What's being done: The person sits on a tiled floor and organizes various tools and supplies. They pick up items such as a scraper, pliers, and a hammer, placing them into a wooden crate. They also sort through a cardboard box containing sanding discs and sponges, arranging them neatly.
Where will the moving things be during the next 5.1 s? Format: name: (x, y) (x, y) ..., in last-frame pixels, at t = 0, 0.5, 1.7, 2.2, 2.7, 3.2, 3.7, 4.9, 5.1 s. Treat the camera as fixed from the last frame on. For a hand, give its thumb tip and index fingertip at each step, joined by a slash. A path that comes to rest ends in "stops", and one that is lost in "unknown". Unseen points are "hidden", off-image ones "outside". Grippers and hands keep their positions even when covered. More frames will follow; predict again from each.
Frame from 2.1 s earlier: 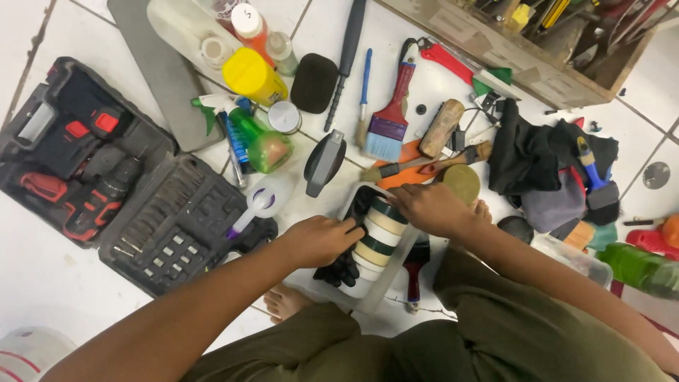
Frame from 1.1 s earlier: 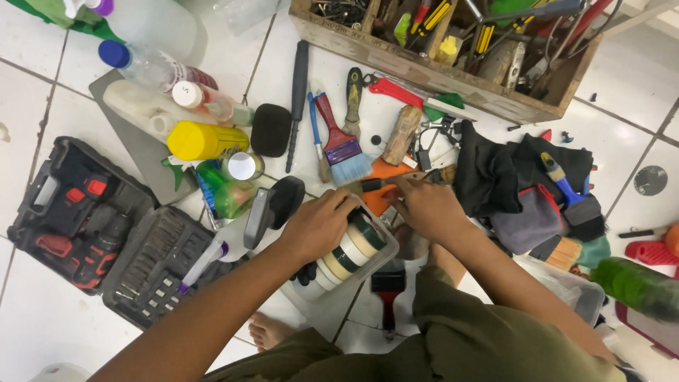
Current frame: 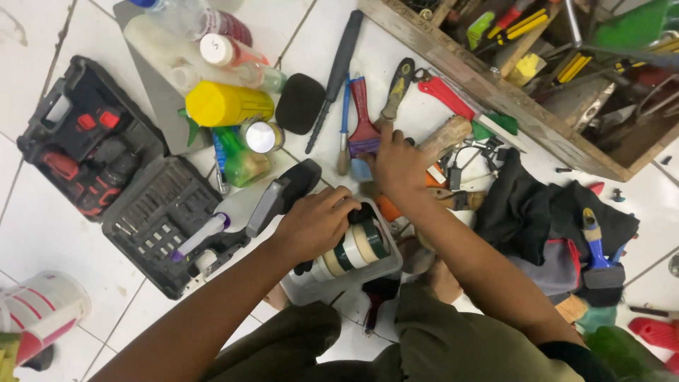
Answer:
red paintbrush with blue bristles: (363, 122) (430, 143) (456, 154) (489, 173) (497, 158) (500, 162) (496, 176) (428, 145) (429, 139)
thin blue-handled round brush: (345, 125) (347, 113) (432, 154) (466, 171) (468, 160) (493, 178) (489, 193) (444, 166) (449, 158)
wooden-handled brush with black bristles: hidden hidden (402, 179) (404, 185) (433, 168) (468, 175) (467, 188) (431, 170) (438, 160)
orange-handled brush with red tip: (407, 201) (407, 201) (407, 201) (407, 201) (410, 201) (414, 201) (418, 200) (421, 168) (423, 164)
left hand: (344, 212)/(353, 208) (358, 161)/(366, 144) (428, 191)/(404, 180) (383, 195)/(379, 184) (433, 197)/(424, 187) (447, 202)/(429, 195) (408, 207)/(410, 189) (436, 162)/(421, 151) (405, 168)/(395, 156)
right hand: (363, 159)/(385, 129) (420, 169)/(439, 157) (427, 188)/(445, 166) (458, 196)/(478, 183) (456, 185)/(474, 163) (457, 181)/(465, 185) (457, 196)/(469, 197) (397, 187)/(419, 195) (406, 184)/(432, 191)

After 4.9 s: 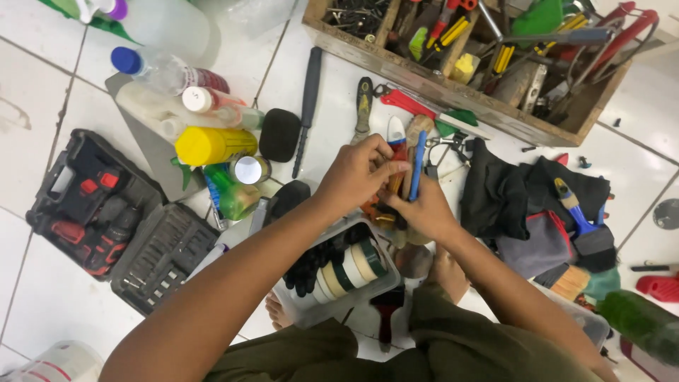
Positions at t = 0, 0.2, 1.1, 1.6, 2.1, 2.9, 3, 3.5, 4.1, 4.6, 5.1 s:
red paintbrush with blue bristles: (397, 151) (398, 145) (277, 52) (337, 50) (474, 142) (464, 166) (460, 164) (452, 157) (457, 155) (450, 159) (449, 159)
thin blue-handled round brush: (418, 168) (420, 160) (314, 71) (353, 65) (484, 153) (467, 172) (462, 167) (453, 160) (458, 149) (452, 154) (449, 149)
wooden-handled brush with black bristles: (410, 175) (410, 167) (293, 96) (328, 89) (462, 158) (472, 167) (466, 164) (452, 155) (463, 148) (463, 150) (438, 152)
orange-handled brush with red tip: (397, 173) (398, 170) (283, 92) (314, 82) (461, 145) (457, 160) (450, 158) (440, 147) (455, 137) (450, 139) (426, 146)
blue and yellow paintbrush with black bristles: (582, 223) (582, 223) (582, 223) (582, 223) (582, 223) (582, 223) (582, 223) (582, 223) (591, 232) (561, 199) (444, 147)
left hand: (405, 163)/(391, 157) (377, 173)/(368, 165) (324, 187)/(320, 141) (366, 181)/(347, 151) (454, 198)/(434, 142) (440, 192)/(426, 175) (439, 189)/(425, 172) (467, 192)/(422, 153) (465, 177)/(441, 143) (454, 182)/(430, 148) (424, 181)/(418, 157)
right hand: (378, 193)/(400, 197) (386, 190)/(411, 192) (266, 142)/(301, 155) (293, 100)/(331, 121) (445, 140)/(451, 157) (445, 184)/(474, 167) (441, 184)/(472, 170) (538, 196)/(536, 185) (550, 203)/(565, 185) (545, 179)/(552, 163) (434, 129)/(457, 113)

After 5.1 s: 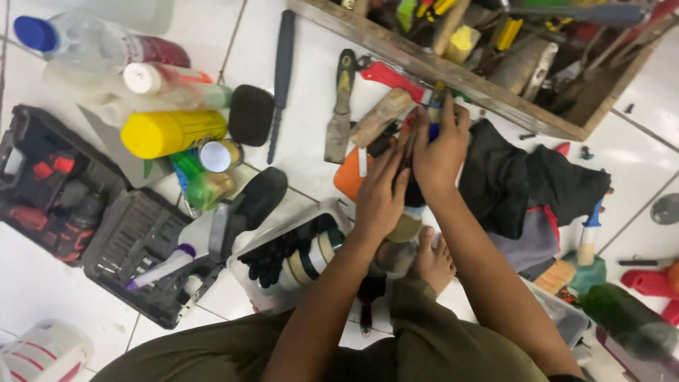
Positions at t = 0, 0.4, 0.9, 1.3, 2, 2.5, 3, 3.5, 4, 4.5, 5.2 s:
red paintbrush with blue bristles: (441, 152) (436, 156) (429, 162) stops
wooden-handled brush with black bristles: (416, 142) (407, 143) (395, 144) (395, 144) (395, 144) (395, 144) (395, 144) (395, 144) (395, 144) (395, 144) hidden
orange-handled brush with red tip: (412, 137) (384, 146) (345, 159) hidden hidden hidden hidden hidden hidden hidden hidden
blue and yellow paintbrush with black bristles: (432, 133) (424, 135) (408, 157) stops
grey-brown round sponge pad: (396, 256) (396, 256) (396, 256) (396, 256) (396, 256) (396, 256) (396, 256) (396, 256) (396, 256) (409, 268) (423, 263)
black round sponge pad: (477, 268) (477, 268) (477, 268) (477, 268) (477, 268) (477, 268) (477, 268) (477, 268) (477, 268) (447, 267) (462, 278)
left hand: (408, 171)/(403, 144) (406, 170)/(413, 132) (305, 257)/(305, 201) (248, 224)/(236, 173) unknown
right hand: (422, 112)/(448, 94) (423, 131)/(439, 102) (310, 215)/(284, 196) (291, 201)/(238, 148) unknown

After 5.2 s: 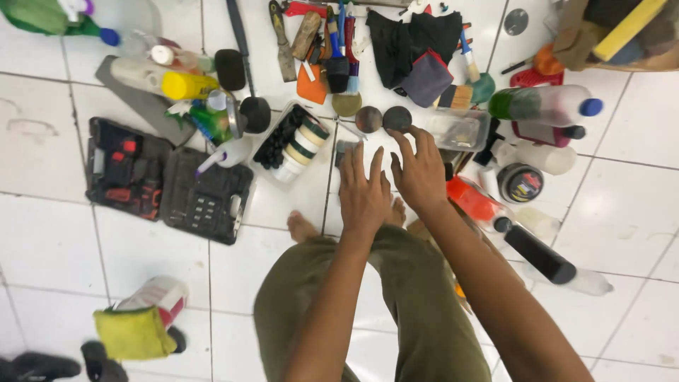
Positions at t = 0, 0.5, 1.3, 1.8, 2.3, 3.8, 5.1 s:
cardboard box of sponges: (621, 34) (621, 34) (621, 34) (621, 34) (617, 31) outside (378, 230)
left hand: (380, 172)/(380, 149) outside outside outside (587, 59)/(556, 44) (597, 81)/(587, 83) (295, 253)/(291, 239)
right hand: (396, 154)/(392, 129) outside outside outside (678, 41)/(678, 10) outside (394, 262)/(383, 232)

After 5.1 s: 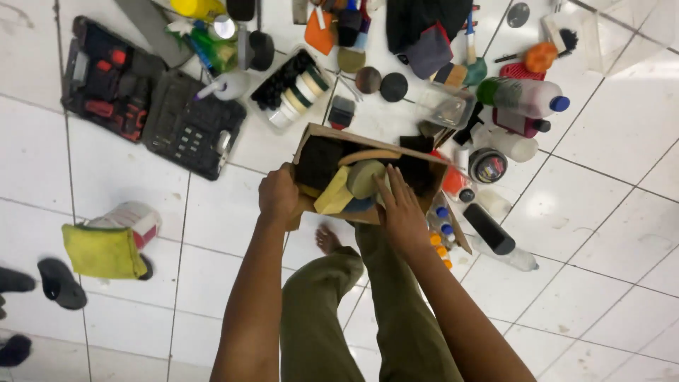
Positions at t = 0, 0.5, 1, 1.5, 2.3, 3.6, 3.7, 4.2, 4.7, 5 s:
olive round sponge pad: (351, 58) (351, 58) (351, 58) (351, 58) (351, 62) (363, 81) (385, 79) (401, 86) (377, 71) (355, 79)
grey-brown round sponge pad: (368, 80) (368, 80) (368, 80) (368, 80) (366, 82) (378, 88) (397, 87) (408, 91) (381, 78) (364, 87)
black round sponge pad: (394, 87) (394, 87) (394, 87) (394, 87) (394, 87) (394, 87) (394, 87) (387, 98) (359, 74) (353, 91)
cardboard box of sponges: (366, 180) (388, 120) (350, 130) (341, 137) stops
left hand: (289, 186)/(287, 174) (321, 126)/(320, 117) (292, 125)/(289, 116) (279, 128)/(274, 131) (355, 75)/(336, 50) (353, 92)/(370, 61) (365, 77)/(382, 55) (381, 85)/(386, 79) (355, 67)/(353, 52) (352, 87)/(347, 75)
right hand: (380, 205)/(376, 176) (388, 132)/(386, 105) (351, 130)/(345, 115) (350, 130)/(348, 124) (368, 98)/(370, 69) (364, 94)/(378, 67) (383, 89)/(401, 65) (398, 94)/(416, 79) (378, 74)/(386, 53) (351, 90)/(366, 62)

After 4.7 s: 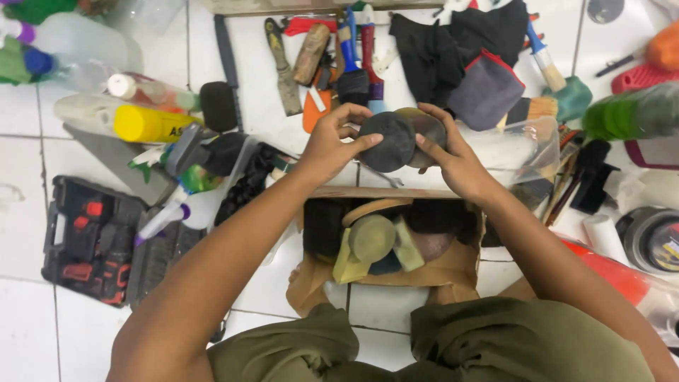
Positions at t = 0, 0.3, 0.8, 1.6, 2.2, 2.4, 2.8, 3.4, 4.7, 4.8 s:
olive round sponge pad: (414, 132) (375, 157) (452, 222) (400, 216) (336, 283) (326, 304) (296, 329) outside outside outside
grey-brown round sponge pad: (423, 139) (400, 157) hidden hidden hidden hidden hidden hidden hidden hidden
black round sponge pad: (385, 142) (382, 169) (465, 229) (426, 220) (364, 276) (353, 294) (324, 313) outside outside outside
cardboard box of sponges: (388, 240) (388, 240) (391, 242) (391, 250) (364, 279) (355, 298) (354, 295) (331, 313) (344, 374) outside
left hand: (376, 135)/(368, 116) (380, 165)/(365, 149) (389, 200)/(389, 188) (318, 215)/(348, 209) (284, 260)/(306, 249) (286, 282)/(305, 275) (283, 288)/(294, 281) (274, 311)/(280, 309) (283, 374)/(303, 356) (279, 379)/(299, 361)
right hand: (417, 134)/(420, 103) (378, 170)/(392, 122) (452, 235)/(450, 193) (417, 219)/(406, 187) (356, 284)/(335, 253) (336, 311)/(328, 266) (304, 333)/(306, 283) outside/(318, 352) outside/(331, 379) outside/(327, 356)

